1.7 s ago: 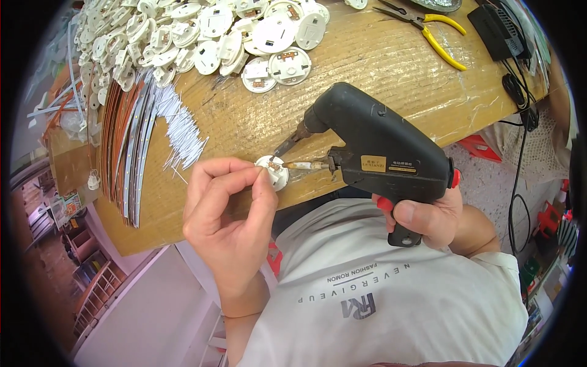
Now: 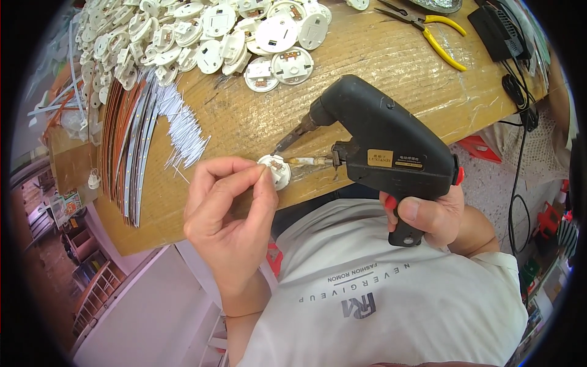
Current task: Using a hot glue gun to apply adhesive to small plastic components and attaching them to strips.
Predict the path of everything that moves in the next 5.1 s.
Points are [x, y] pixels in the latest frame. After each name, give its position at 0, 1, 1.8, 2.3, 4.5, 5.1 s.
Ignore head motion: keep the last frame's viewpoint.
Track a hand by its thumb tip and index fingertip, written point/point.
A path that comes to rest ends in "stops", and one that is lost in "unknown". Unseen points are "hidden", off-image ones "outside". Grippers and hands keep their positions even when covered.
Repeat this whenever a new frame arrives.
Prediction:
black soldering gun: [390, 139] [385, 142] [384, 147] [383, 148] [385, 151] [395, 140]

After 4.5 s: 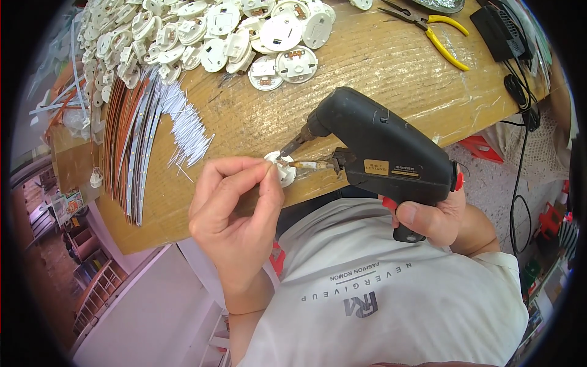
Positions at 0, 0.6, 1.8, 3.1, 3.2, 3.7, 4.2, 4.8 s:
black soldering gun: [388, 150] [398, 140] hidden [376, 57] [378, 57] [378, 69] [385, 96] [362, 133]
LED strip with wire leads: hidden hidden hidden hidden hidden [173, 189] [241, 227] [289, 225]

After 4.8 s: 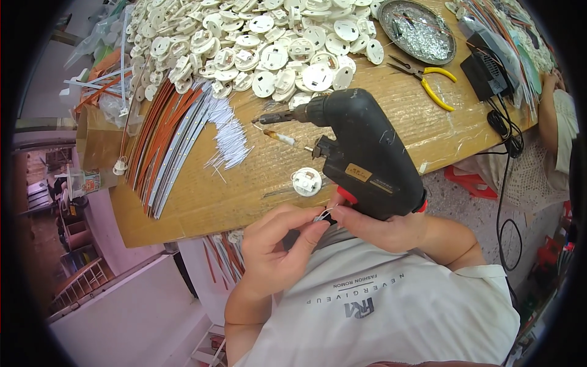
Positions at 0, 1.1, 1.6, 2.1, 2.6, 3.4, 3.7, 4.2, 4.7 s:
black soldering gun: [370, 156] [401, 203] [399, 211] [398, 215] [396, 219] [396, 218] [396, 217] [397, 218] [405, 212]
left hand: [323, 226]/[319, 209] [307, 209]/[309, 203] [309, 208]/[311, 204] unknown
right hand: [333, 219]/[332, 202] [410, 226]/[400, 208] [407, 231]/[400, 210] [407, 226]/[399, 212] [405, 225]/[398, 213] [404, 221]/[399, 212] [404, 222]/[398, 213] [404, 221]/[399, 213] [408, 234]/[399, 208]

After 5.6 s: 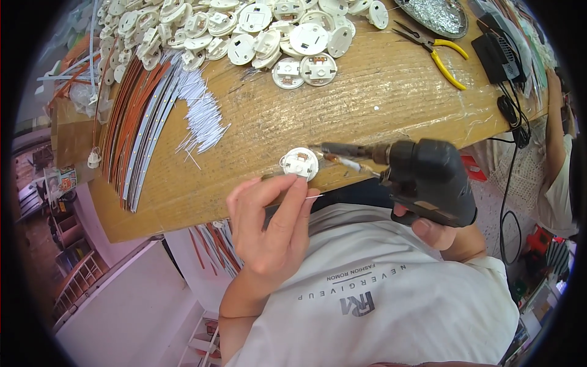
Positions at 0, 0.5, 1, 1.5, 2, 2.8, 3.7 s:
black soldering gun: [427, 179] [402, 160] [374, 135] [366, 128] [402, 106] [395, 110] [407, 137]
round white plastic base: [300, 164] [303, 168] [299, 173] stops
left hand: [306, 194]/[301, 180] [300, 195]/[298, 185] [286, 194]/[285, 185] [290, 192]/[292, 183] [289, 183]/[288, 179] stops
right hand: [412, 219]/[405, 199] [366, 225]/[347, 200] [352, 209]/[345, 184] [344, 204]/[340, 190] [390, 184]/[352, 131] [384, 186]/[347, 138] [394, 210]/[370, 173]

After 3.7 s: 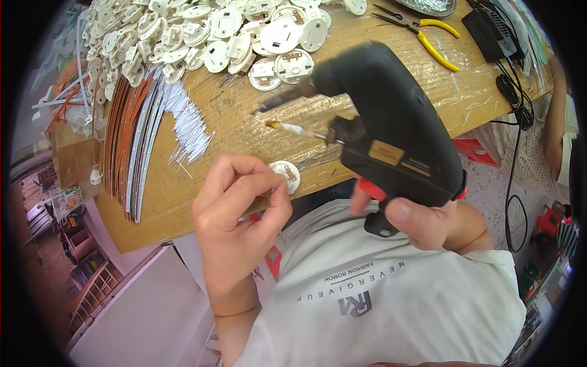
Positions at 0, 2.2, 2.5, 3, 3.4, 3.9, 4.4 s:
black soldering gun: [396, 128] [408, 164] [414, 157] [434, 142] [474, 88] [445, 51] [432, 53]
round white plastic base: [283, 177] [284, 179] [284, 179] [282, 177] [173, 221] [207, 229] hidden
left hand: [279, 188]/[278, 181] [276, 188]/[279, 180] [278, 189]/[278, 181] [277, 187]/[274, 179] [167, 234]/[165, 231] [204, 237]/[199, 233] [238, 262]/[229, 236]
right hand: [386, 208]/[358, 170] [405, 221]/[394, 202] [412, 213]/[395, 185] [428, 209]/[400, 183] [463, 166]/[413, 132] [448, 117]/[402, 89] [438, 118]/[394, 88]

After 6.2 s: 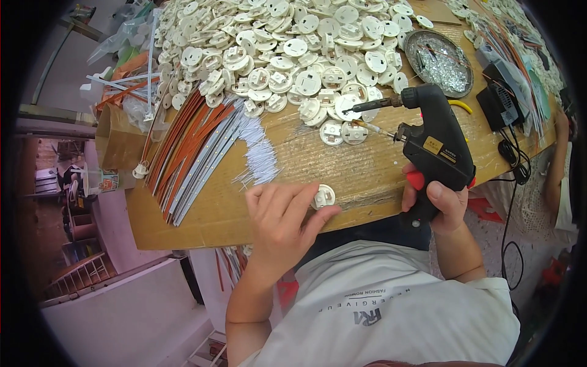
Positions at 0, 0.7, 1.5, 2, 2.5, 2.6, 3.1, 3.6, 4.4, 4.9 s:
black soldering gun: [439, 139] [441, 136] [436, 137] [439, 146] [398, 209] [397, 208] [395, 211] [396, 213] [407, 199] [400, 204]
left hand: [330, 213]/[315, 187] [306, 204]/[290, 191] [280, 168]/[277, 167] [292, 190]/[292, 188] [308, 206]/[307, 202] stops
right hand: [432, 184]/[408, 160] [434, 186]/[413, 161] [431, 185]/[408, 159] [428, 198]/[410, 166] [410, 239]/[398, 219] [410, 238]/[397, 219] [407, 235]/[395, 220] [407, 236]/[396, 222] [412, 240]/[404, 219] [411, 237]/[404, 224]

